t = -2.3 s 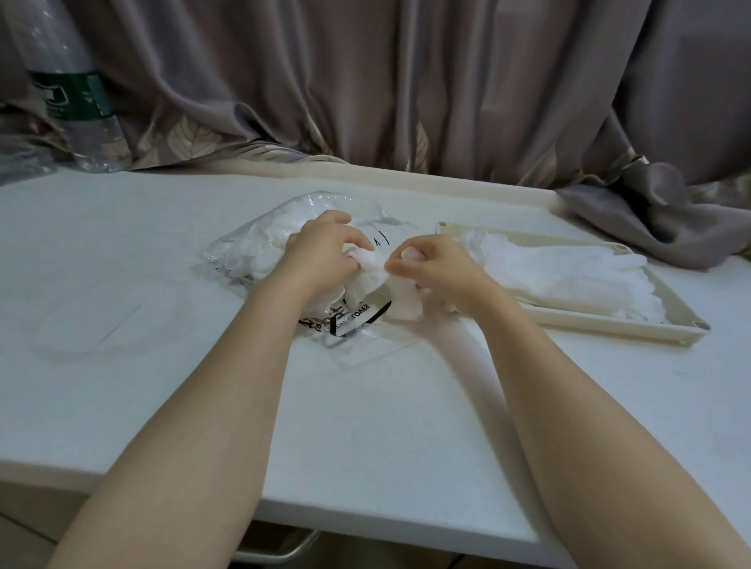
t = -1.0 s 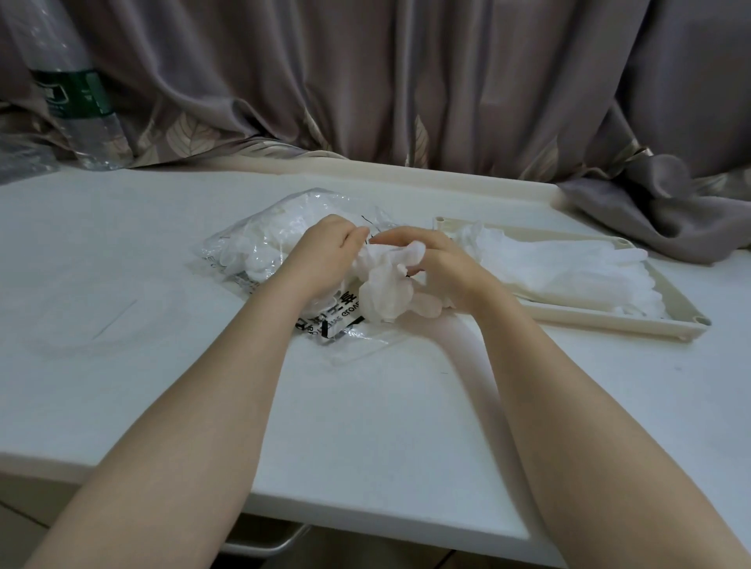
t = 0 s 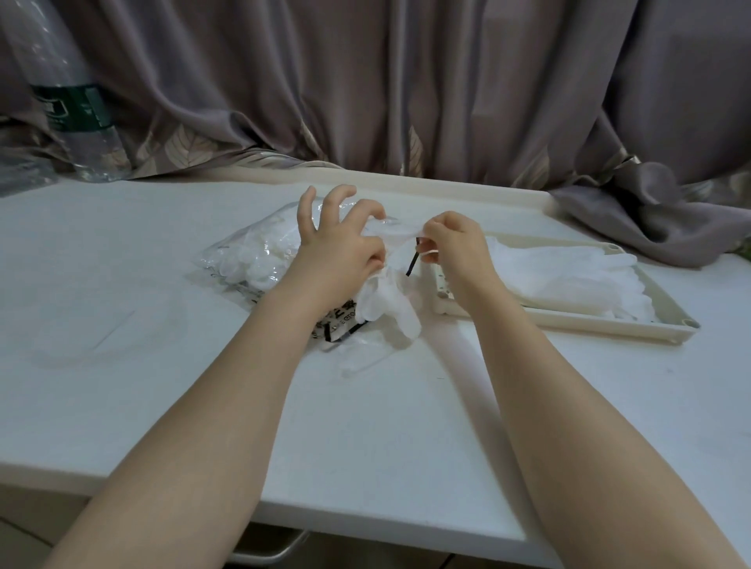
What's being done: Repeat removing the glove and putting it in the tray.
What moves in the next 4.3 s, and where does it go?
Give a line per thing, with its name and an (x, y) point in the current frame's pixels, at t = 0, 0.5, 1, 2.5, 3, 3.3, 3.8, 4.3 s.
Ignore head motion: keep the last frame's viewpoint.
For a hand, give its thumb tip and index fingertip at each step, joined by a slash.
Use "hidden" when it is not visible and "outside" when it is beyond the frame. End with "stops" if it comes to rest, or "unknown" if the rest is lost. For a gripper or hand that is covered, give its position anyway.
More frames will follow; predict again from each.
white disposable glove: (390, 282) (418, 244) (416, 236) (577, 300) (631, 287) (614, 269) (563, 273) (548, 271)
left hand: (378, 251)/(371, 259) (375, 256)/(377, 255) (372, 276)/(357, 284) (521, 247)/(518, 250) (536, 218)/(561, 208) (502, 230)/(541, 245) (488, 248)/(498, 252) (518, 298)/(481, 246)
right hand: (427, 231)/(423, 235) (458, 224)/(435, 231) (480, 204)/(470, 209) (630, 256)/(606, 240) (627, 278)/(614, 285) (630, 252)/(617, 259) (585, 265)/(587, 250) (548, 309)/(563, 255)

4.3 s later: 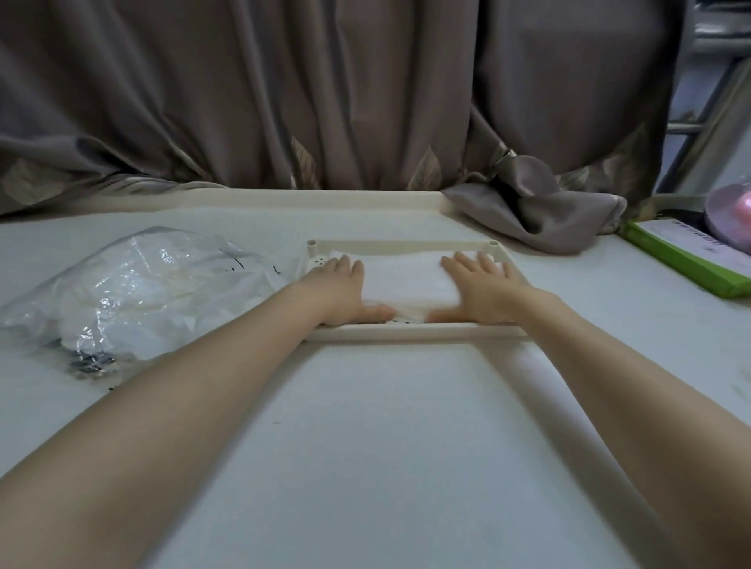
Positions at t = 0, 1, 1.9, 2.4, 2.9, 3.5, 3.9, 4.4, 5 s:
white disposable glove: hidden (268, 324) (295, 301) (260, 299) (259, 326) (314, 244) (329, 286) (347, 257) (458, 304)
left hand: (391, 312)/(357, 259) (258, 294)/(252, 286) (270, 311)/(288, 282) (224, 306)/(217, 315) (242, 301)/(236, 298) (208, 296)/(195, 296) (321, 199)/(324, 219) (329, 135)/(360, 156) (396, 240)/(397, 221)
right hand: (422, 319)/(441, 259) (276, 323)/(295, 294) (298, 316)/(306, 322) (263, 268)/(266, 274) (283, 280)/(277, 295) (325, 218)/(339, 196) (294, 206)/(309, 207) (370, 199)/(340, 209) (474, 244)/(446, 246)

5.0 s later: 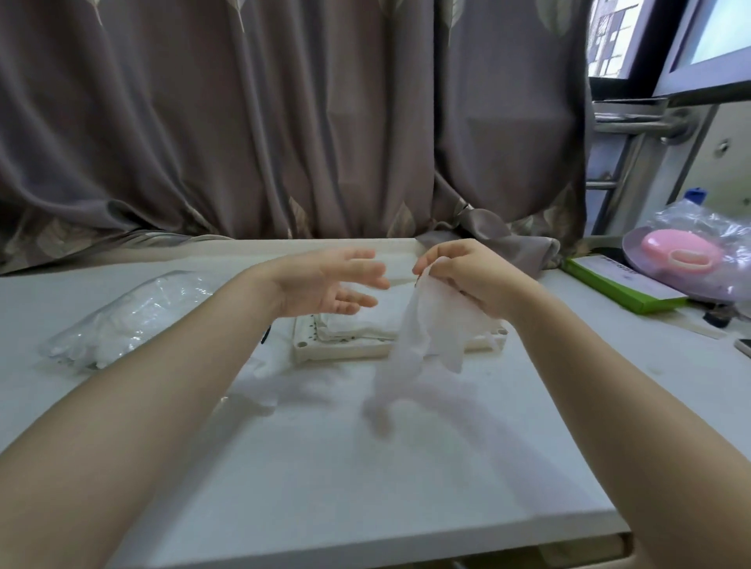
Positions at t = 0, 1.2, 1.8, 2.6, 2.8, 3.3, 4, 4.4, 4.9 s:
white disposable glove: (432, 323) (416, 252) (395, 309) (423, 309) (423, 309) (423, 309) hidden hidden hidden
white disposable glove: hidden hidden hidden hidden hidden (246, 366) (338, 332) (350, 302) (300, 344)
left hand: (383, 271)/(383, 260) (372, 232)/(373, 233) (353, 319)/(356, 314) (359, 273)/(357, 256) (281, 283)/(301, 282) (256, 356)/(258, 325) (225, 337)/(238, 328) (329, 358)/(332, 353) (299, 262)/(296, 300)
right hand: (438, 274)/(418, 276) (451, 234)/(444, 233) (454, 313)/(422, 313) (389, 295)/(415, 262) (312, 304)/(306, 305) (269, 359)/(265, 361) (332, 248)/(350, 252) (357, 238)/(360, 241) (387, 282)/(400, 319)

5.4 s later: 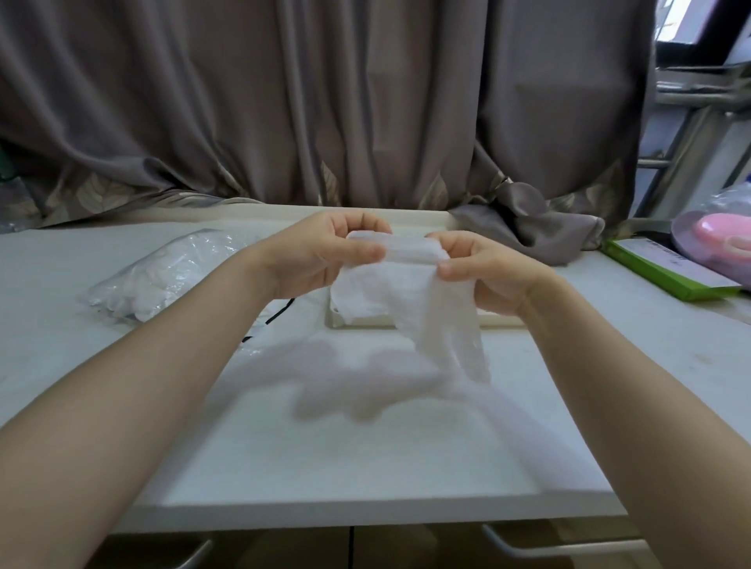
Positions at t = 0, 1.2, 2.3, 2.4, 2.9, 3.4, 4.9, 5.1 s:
white disposable glove: (417, 293) (479, 216) (427, 272) (429, 271) (434, 275) (410, 280) stops
left hand: (384, 258)/(392, 243) (429, 205)/(434, 198) (384, 254)/(391, 260) (400, 241)/(406, 242) (429, 301)/(410, 265) (397, 265)/(391, 241) (268, 284)/(262, 294) (276, 278)/(269, 272)
right hand: (441, 281)/(428, 270) (516, 191)/(505, 200) (469, 294)/(463, 283) (472, 285)/(469, 280) (441, 261)/(452, 245) (412, 273)/(438, 243) (309, 269)/(303, 262) (297, 277)/(295, 267)

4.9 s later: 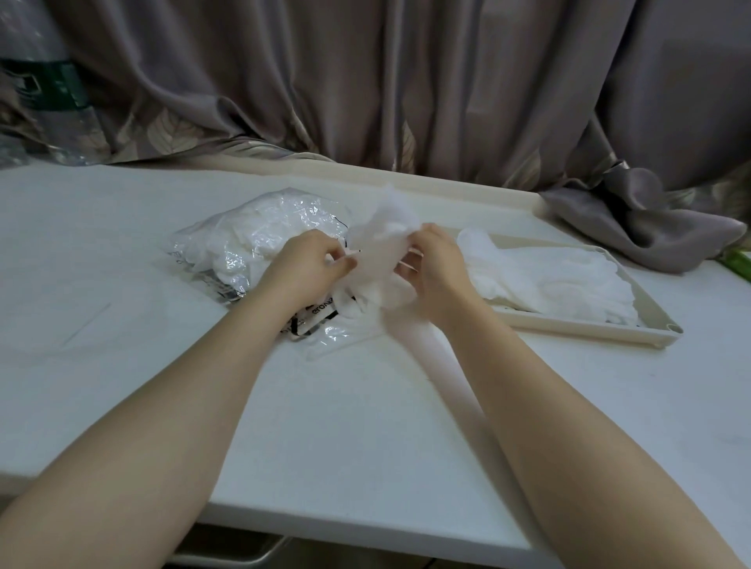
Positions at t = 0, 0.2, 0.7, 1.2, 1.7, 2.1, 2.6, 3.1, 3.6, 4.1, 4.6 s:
white disposable glove: (378, 246) (386, 246) (371, 267) (387, 270) (484, 251) (570, 292) (593, 284) (650, 200) (560, 263) (556, 278) (544, 273)
left hand: (354, 257)/(345, 267) (366, 251)/(358, 243) (352, 247)/(354, 247) (372, 253)/(385, 247) (310, 276)/(313, 277) (583, 188)/(521, 185) (589, 174)/(571, 209) (569, 158)/(561, 159) (477, 238)/(492, 247) (541, 259)/(547, 258) (493, 245)/(479, 249)
right hand: (403, 245)/(400, 236) (389, 253)/(386, 241) (376, 230)/(354, 252) (415, 237)/(398, 240) (512, 205)/(493, 199) (522, 156)/(486, 183) (542, 240)/(518, 231) (625, 185)/(613, 194) (579, 274)/(532, 259) (529, 282)/(531, 261) (528, 255)/(552, 241)

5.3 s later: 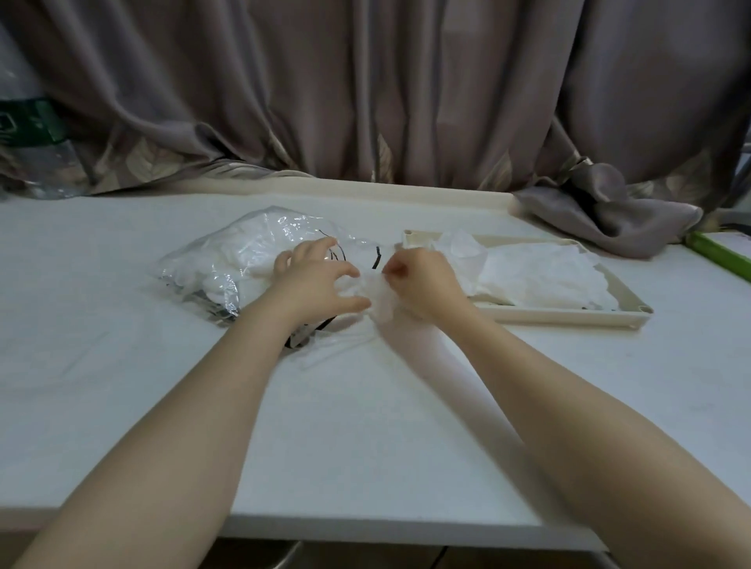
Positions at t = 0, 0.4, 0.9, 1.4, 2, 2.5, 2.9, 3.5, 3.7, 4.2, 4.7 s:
white disposable glove: (370, 293) (413, 268) (488, 257) (500, 285) (555, 258) (588, 255) (569, 264) (559, 240) (575, 184) (508, 269) (518, 268)
left hand: (367, 297)/(360, 272) (347, 277)/(344, 277) (463, 276)/(473, 216) (515, 235)/(515, 247) (510, 266)/(494, 253) (597, 240)/(556, 266) (539, 243)/(534, 234) (529, 170)/(534, 184) (526, 135)/(527, 139) (468, 256)/(478, 254) (457, 259)/(459, 263)
right hand: (397, 269)/(385, 270) (459, 239)/(457, 237) (546, 212)/(533, 213) (533, 198)/(508, 220) (580, 223)/(574, 228) (581, 203)/(596, 219) (595, 255)/(587, 252) (602, 239)/(596, 240) (644, 159)/(631, 161) (539, 272)/(543, 258) (604, 237)/(583, 243)

